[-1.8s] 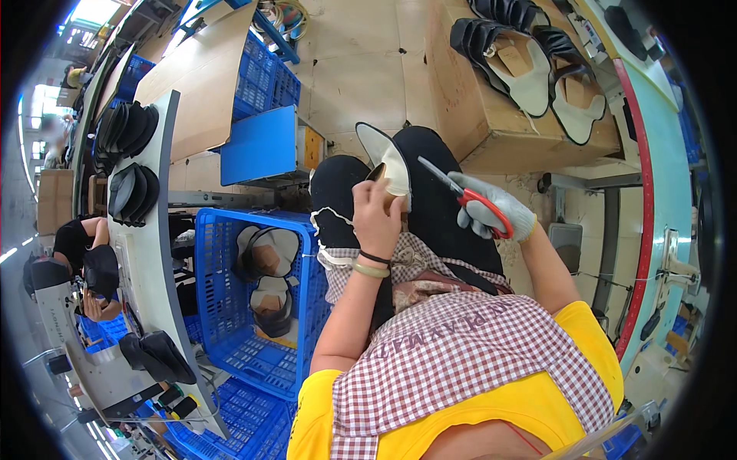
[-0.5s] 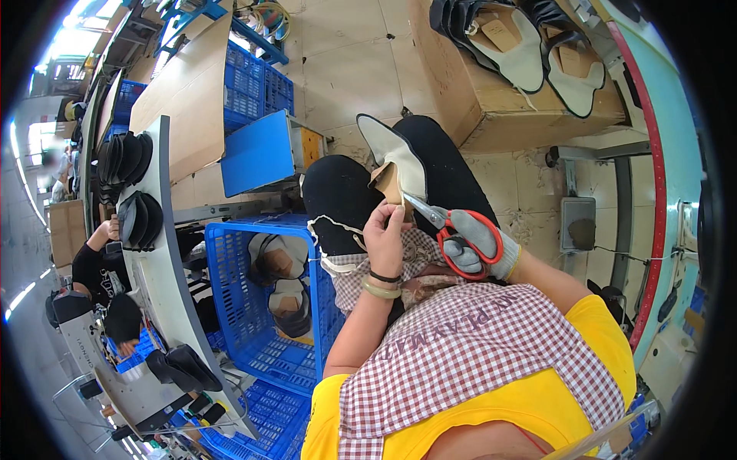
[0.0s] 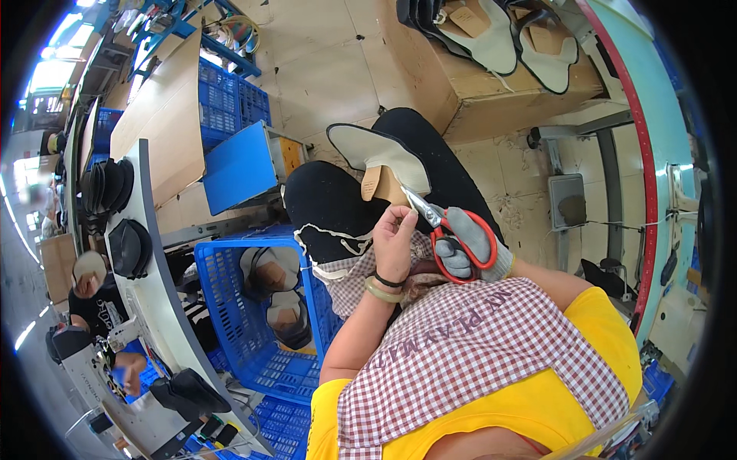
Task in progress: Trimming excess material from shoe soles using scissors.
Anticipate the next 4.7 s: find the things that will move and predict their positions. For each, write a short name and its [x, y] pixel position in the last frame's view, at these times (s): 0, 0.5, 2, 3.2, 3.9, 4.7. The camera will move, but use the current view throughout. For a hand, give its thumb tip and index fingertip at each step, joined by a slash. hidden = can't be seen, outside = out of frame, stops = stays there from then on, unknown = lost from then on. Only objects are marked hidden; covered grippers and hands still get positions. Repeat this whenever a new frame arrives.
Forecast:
red-handled scissors: [443, 225] [438, 225] [438, 218] [439, 213] [445, 189] [448, 165]
black shoe upper with cream lining: [385, 164] [385, 164] [388, 170] [398, 162] [393, 166] [401, 162]
left hand: [411, 213]/[412, 213] [416, 223]/[415, 221] [382, 209]/[382, 203] [407, 174]/[409, 182] [409, 183]/[411, 190] [423, 186]/[423, 191]
right hand: [451, 209]/[428, 215] [447, 206]/[423, 210] [442, 206]/[428, 213] [443, 204]/[432, 212] [443, 185]/[435, 180] [442, 156]/[442, 161]

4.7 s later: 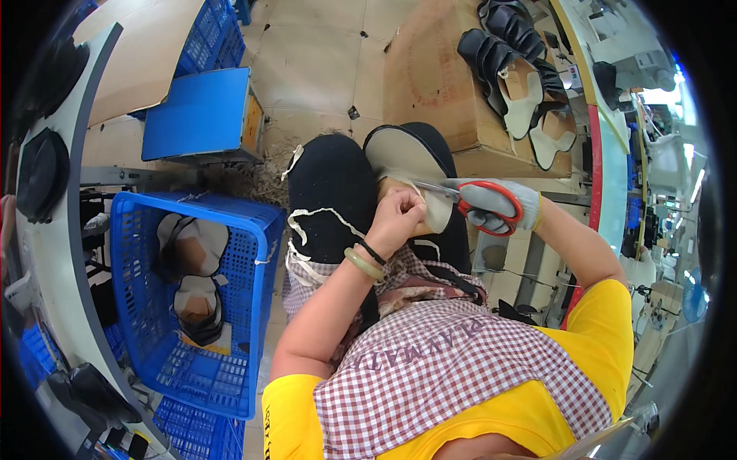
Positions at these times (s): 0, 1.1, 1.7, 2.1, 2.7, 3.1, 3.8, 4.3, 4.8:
red-handled scissors: [462, 198] [438, 208] [448, 214] [453, 219] [433, 206] [440, 208] [437, 178] [425, 174] [426, 172]
left hand: [423, 207]/[421, 211] [400, 185]/[376, 166] [401, 160]/[394, 165] [403, 153]/[399, 155] [404, 155]/[406, 164] [402, 167]/[405, 176] [407, 177]/[408, 188] [377, 160]/[379, 165] [376, 146]/[377, 151]
right hand: [466, 189]/[451, 191] [447, 204]/[427, 200] [461, 212]/[438, 201] [461, 220]/[442, 208] [437, 202]/[430, 212] [445, 204]/[431, 200] [438, 165]/[438, 186] [422, 168]/[412, 163] [427, 168]/[415, 157]

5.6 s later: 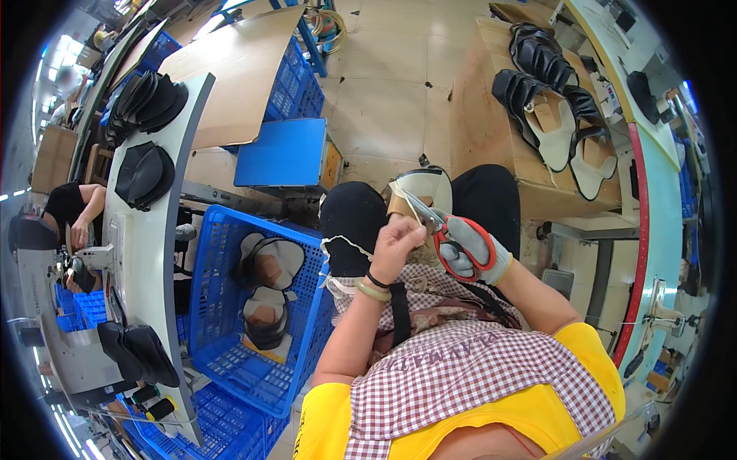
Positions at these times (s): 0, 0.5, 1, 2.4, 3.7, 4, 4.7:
red-handled scissors: [444, 229] [484, 264] [492, 262] [541, 201] [532, 227] [598, 172] [568, 164]
black shoe upper with cream lining: [419, 201] [454, 234] [462, 244] [495, 212] [529, 225] [567, 141] [550, 129]
left hand: [424, 232]/[421, 240] [463, 293]/[459, 293] [425, 287]/[427, 290] [451, 208]/[454, 200] [477, 89]/[482, 94] [464, 119]/[464, 116] [508, 107]/[508, 110]
right hand: [453, 221]/[432, 217] [500, 257]/[473, 253] [501, 253]/[483, 253] [524, 211]/[521, 184] [528, 235]/[531, 196] [572, 159]/[585, 149] [559, 159]/[569, 166]

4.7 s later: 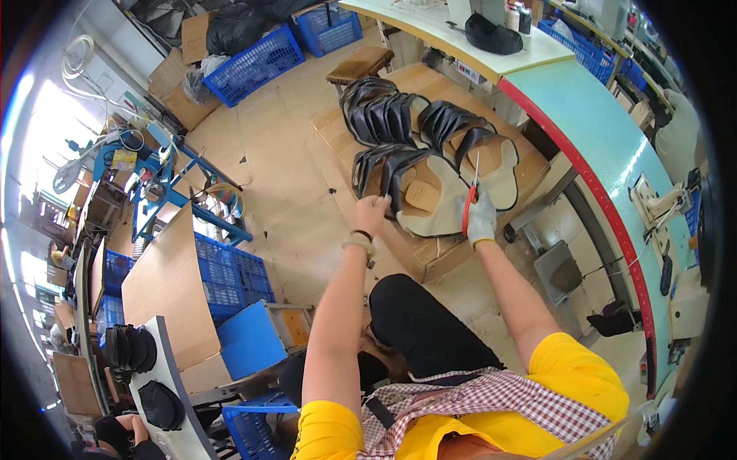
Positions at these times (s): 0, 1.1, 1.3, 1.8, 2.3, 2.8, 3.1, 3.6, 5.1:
red-handled scissors: [472, 192] [465, 194] [461, 192] [460, 189] [487, 212] [401, 294] [410, 288] [400, 292] [398, 264]
black shoe upper with cream lining: [424, 193] [414, 189] [409, 186] [412, 181] [415, 193] stops
black shoe upper with cream lining: [295, 429] [295, 429] [295, 429] [295, 429] [295, 429] [295, 429] [295, 429] [300, 418] [376, 351]
left hand: [381, 198]/[385, 198] [372, 211]/[373, 218] [306, 228]/[304, 230] [389, 198]/[372, 195] [381, 214]/[367, 212] [304, 447]/[303, 449] [333, 443]/[333, 444] [307, 418]/[302, 419] [342, 363]/[344, 360]
right hand: [459, 197]/[475, 190] [452, 195]/[467, 192] [447, 194]/[460, 191] [441, 189]/[453, 189] [486, 201]/[498, 189] [397, 299]/[390, 275] [403, 291]/[399, 266] [387, 297]/[383, 270] [390, 274]/[398, 252]

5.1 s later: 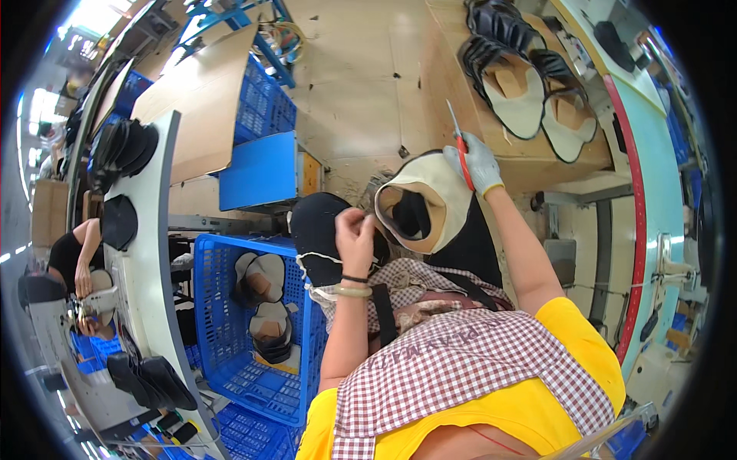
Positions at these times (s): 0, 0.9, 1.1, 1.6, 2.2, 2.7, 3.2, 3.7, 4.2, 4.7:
red-handled scissors: [462, 146] [464, 209] [459, 234] [452, 240] [433, 245] [437, 254] [437, 246] [446, 248] [456, 258] [459, 251]
black shoe upper with cream lining: [424, 205] [397, 185] [401, 181] [415, 175] [414, 171] [423, 178] [425, 180] [423, 192] [410, 211] [415, 205]
left hand: [368, 213]/[370, 211] [389, 221]/[382, 209] [398, 224]/[401, 214] [394, 226]/[397, 221] [387, 221]/[385, 221] [407, 230]/[411, 230] [417, 240]/[418, 241] [419, 268]/[417, 269] [391, 266]/[395, 268] [420, 230]/[417, 228]
right hand: [452, 149]/[465, 136] [459, 225]/[453, 195] [463, 248]/[446, 219] [453, 243]/[434, 235] [439, 239]/[418, 235] [447, 244]/[426, 241] [448, 232]/[430, 245] [454, 237]/[441, 247] [461, 253]/[447, 241] [464, 249]/[452, 237]

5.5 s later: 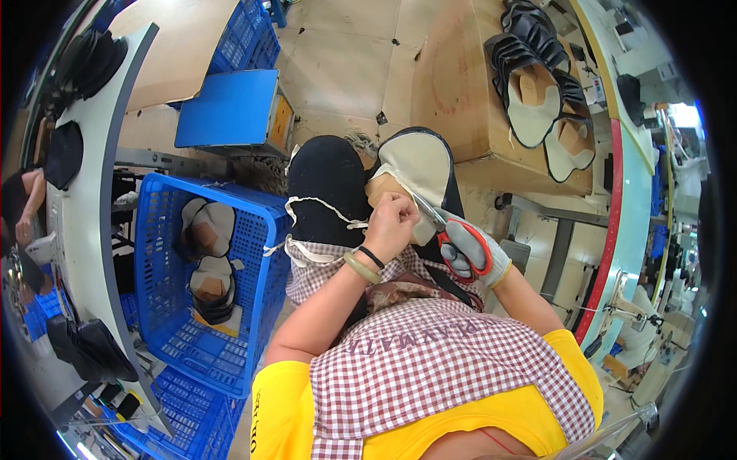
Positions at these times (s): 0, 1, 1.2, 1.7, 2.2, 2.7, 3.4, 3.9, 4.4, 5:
red-handled scissors: [446, 229] [441, 229] [448, 224] [438, 229] [439, 224] [444, 213] [441, 205] [442, 201] [434, 185] [431, 188]
black shoe upper with cream lining: [411, 183] [418, 179] [426, 175] [425, 181] [418, 181] [418, 176] [414, 174] [411, 172] [408, 167] [401, 166]
left hand: [416, 218]/[413, 215] [417, 257]/[414, 256] [407, 242]/[401, 242] [411, 178]/[407, 175] [409, 189]/[406, 187] [411, 195]/[409, 193] [407, 153]/[403, 167] [400, 167]/[401, 173] [391, 148]/[395, 161] [391, 143]/[388, 158]
right hand: [452, 224]/[436, 215] [456, 222]/[439, 241] [460, 218]/[443, 238] [446, 231]/[436, 242] [443, 228]/[429, 209] [452, 212]/[433, 199] [444, 207]/[428, 191] [446, 198]/[426, 190] [437, 185]/[420, 181] [437, 177]/[429, 198]

